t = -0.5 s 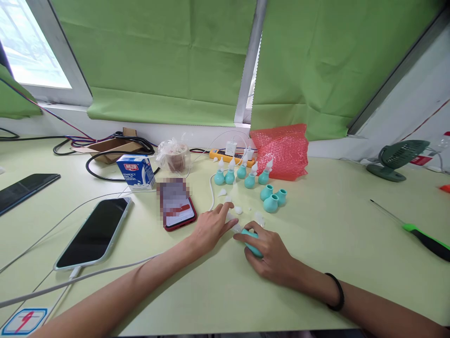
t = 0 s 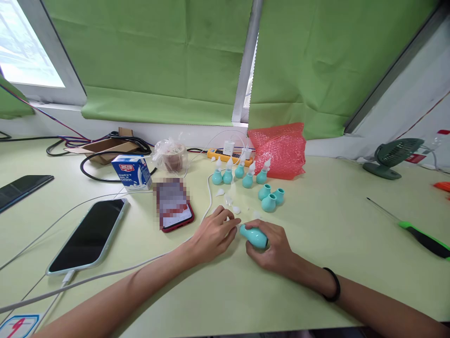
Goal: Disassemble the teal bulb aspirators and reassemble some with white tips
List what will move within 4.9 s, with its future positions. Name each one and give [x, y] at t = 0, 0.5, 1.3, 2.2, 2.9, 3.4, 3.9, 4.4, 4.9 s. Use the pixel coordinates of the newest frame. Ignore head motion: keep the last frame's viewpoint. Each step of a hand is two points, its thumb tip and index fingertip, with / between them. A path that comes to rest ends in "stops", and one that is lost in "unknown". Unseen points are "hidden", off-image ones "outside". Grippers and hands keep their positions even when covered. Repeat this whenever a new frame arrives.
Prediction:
teal aspirator bulb: [256, 238] [254, 237] [252, 239] [253, 237] [261, 232] [255, 240] [254, 250] [265, 227] [258, 186]
clear plastic connector: [238, 225] [237, 225] [236, 228] [236, 226] [240, 215] [234, 235] [236, 249] [232, 213] hidden
left hand: [234, 228]/[242, 220] [234, 224]/[237, 227] [233, 225]/[230, 231] [233, 225]/[233, 228] [226, 213]/[228, 216] [231, 221]/[235, 219] [243, 235]/[227, 249] [234, 225]/[237, 214] [233, 230]/[242, 212]
right hand: [251, 241]/[246, 231] [250, 238]/[244, 231] [250, 240]/[242, 235] [250, 236]/[243, 232] [253, 228]/[258, 225] [250, 247]/[247, 235] [239, 262]/[250, 250] [254, 229]/[254, 223] [252, 183]/[252, 179]

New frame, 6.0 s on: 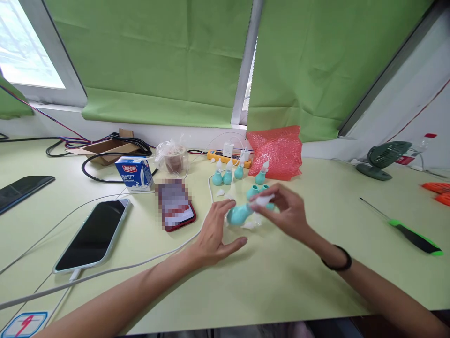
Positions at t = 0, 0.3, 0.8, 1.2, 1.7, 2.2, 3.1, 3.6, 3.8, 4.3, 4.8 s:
teal aspirator bulb: [238, 215] [237, 237] [230, 230] [239, 239] [236, 237] [247, 246] [256, 236] [254, 233] stops
white nozzle tip: [267, 199] [257, 225] [252, 207] hidden hidden hidden hidden hidden hidden hidden hidden
clear plastic connector: [255, 204] [251, 229] [244, 221] [242, 217] [251, 228] [239, 225] [240, 216] stops
left hand: [244, 237]/[240, 208] [248, 242]/[248, 229] [241, 230]/[237, 225] [241, 225]/[246, 224] [251, 237]/[254, 241] [240, 230]/[234, 247] [233, 222]/[237, 222] [236, 221]/[238, 219] [235, 221]/[239, 221] stops
right hand: [254, 206]/[260, 196] [254, 210]/[260, 228] [252, 206]/[253, 214] [244, 232]/[238, 218] [244, 238]/[242, 228] [245, 226]/[238, 227] [248, 217]/[246, 230] [249, 213]/[246, 224] stops

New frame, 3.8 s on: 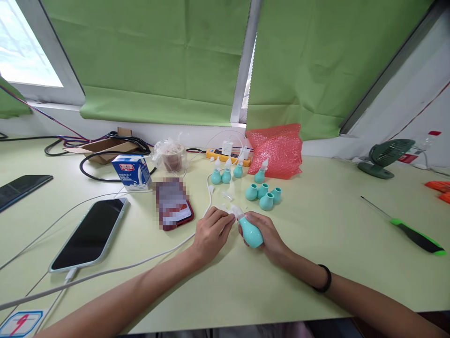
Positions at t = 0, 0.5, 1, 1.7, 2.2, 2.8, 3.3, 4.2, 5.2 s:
teal aspirator bulb: [252, 234] [254, 233] [254, 231] [259, 227] [255, 225] [248, 248] [258, 234] [239, 188] [239, 190]
teal aspirator bulb: [226, 177] [226, 177] [226, 177] [226, 177] [226, 177] [226, 177] [226, 177] [226, 177] [253, 233]
white nozzle tip: [229, 162] [229, 162] [229, 162] [229, 162] [229, 162] [229, 162] [229, 162] [229, 162] [229, 226]
clear plastic connector: [237, 213] [236, 215] [237, 214] [238, 215] [241, 211] [235, 245] [229, 219] hidden hidden
left hand: [232, 221]/[236, 220] [234, 221]/[235, 224] [233, 222]/[237, 222] [230, 221]/[231, 224] [227, 215]/[231, 216] [243, 228]/[227, 250] [234, 218]/[229, 226] [233, 232]/[235, 231] [237, 234]/[227, 237]
right hand: [246, 213]/[244, 225] [246, 214]/[247, 226] [246, 212]/[246, 223] [248, 209]/[249, 219] [243, 220]/[244, 219] [237, 253]/[235, 252] [244, 237]/[246, 235] [235, 187]/[238, 182] [241, 234]/[240, 226]

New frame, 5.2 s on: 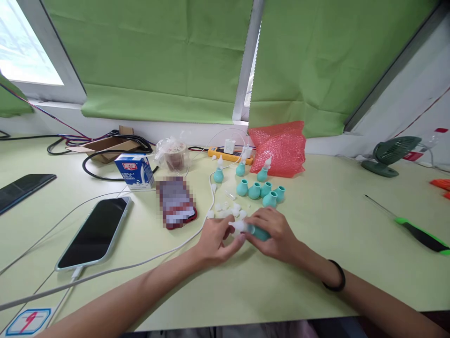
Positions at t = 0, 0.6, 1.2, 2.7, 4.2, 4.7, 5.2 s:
teal aspirator bulb: [259, 233] [260, 239] [260, 250] [258, 247] [259, 244] [262, 236] [256, 246]
clear plastic connector: [244, 227] [246, 232] [245, 232] [252, 224] [252, 222] [260, 215] [248, 237]
left hand: [242, 233]/[232, 236] [243, 229]/[242, 229] [232, 216]/[240, 207] [246, 230]/[249, 230] [241, 227]/[248, 224] [239, 217]/[240, 220] [244, 227]/[241, 229]
right hand: [246, 233]/[245, 225] [245, 236]/[248, 237] [243, 237]/[250, 245] [255, 215]/[251, 239] [256, 213]/[249, 236] [264, 209]/[253, 226] [243, 252]/[247, 253]

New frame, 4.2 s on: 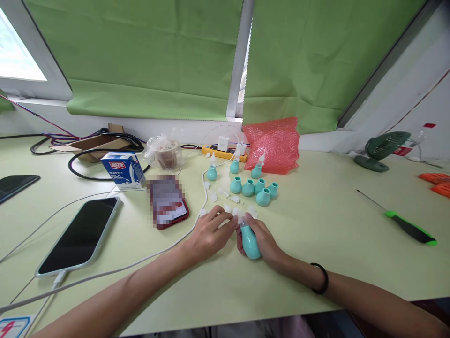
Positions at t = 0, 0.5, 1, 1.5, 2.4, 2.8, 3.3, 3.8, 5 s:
teal aspirator bulb: [250, 242] [254, 234] [247, 244] [244, 250] [249, 266] [249, 256] [285, 170] [276, 178] [275, 181]
teal aspirator bulb: [256, 172] [256, 172] [256, 172] [256, 172] [256, 172] [256, 172] [256, 172] [256, 172] [251, 238]
white nozzle tip: [262, 158] [262, 158] [262, 158] [262, 158] [262, 158] [262, 158] [262, 158] [262, 158] [229, 233]
clear plastic connector: [243, 220] [251, 213] [238, 235] [233, 245] [228, 221] hidden hidden hidden hidden
left hand: [232, 226]/[238, 222] [230, 216]/[231, 218] [235, 226]/[231, 227] [241, 234]/[228, 248] [232, 208]/[220, 230] [230, 216]/[231, 198] [229, 227]/[243, 213] [228, 227]/[241, 215] [239, 238]/[227, 240]
right hand: [247, 211]/[240, 234] [255, 206]/[244, 224] [234, 250]/[237, 251] [232, 253]/[240, 261] [238, 269]/[244, 275] [239, 260]/[242, 264] [290, 166]/[283, 165] [270, 174]/[274, 172] [237, 236]/[234, 229]

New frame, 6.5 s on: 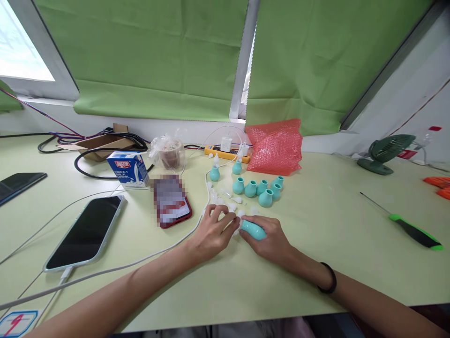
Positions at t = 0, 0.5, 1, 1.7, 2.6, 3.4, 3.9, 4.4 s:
teal aspirator bulb: [253, 230] [253, 229] [253, 231] [253, 232] [254, 248] [263, 218] [254, 174] [253, 174]
clear plastic connector: [238, 223] [239, 219] [239, 221] [236, 225] [237, 247] [236, 233] hidden hidden
left hand: [234, 224]/[240, 223] [235, 223]/[240, 219] [233, 226]/[236, 227] [226, 208]/[226, 210] [245, 229]/[227, 247] [247, 242]/[246, 210] [235, 227]/[244, 215] [237, 229]/[243, 216]
right hand: [244, 230]/[240, 220] [246, 227]/[243, 217] [245, 229]/[243, 219] [244, 230]/[242, 219] [240, 261]/[245, 251] [256, 220]/[253, 215] [255, 169]/[257, 169] [236, 160]/[241, 160]

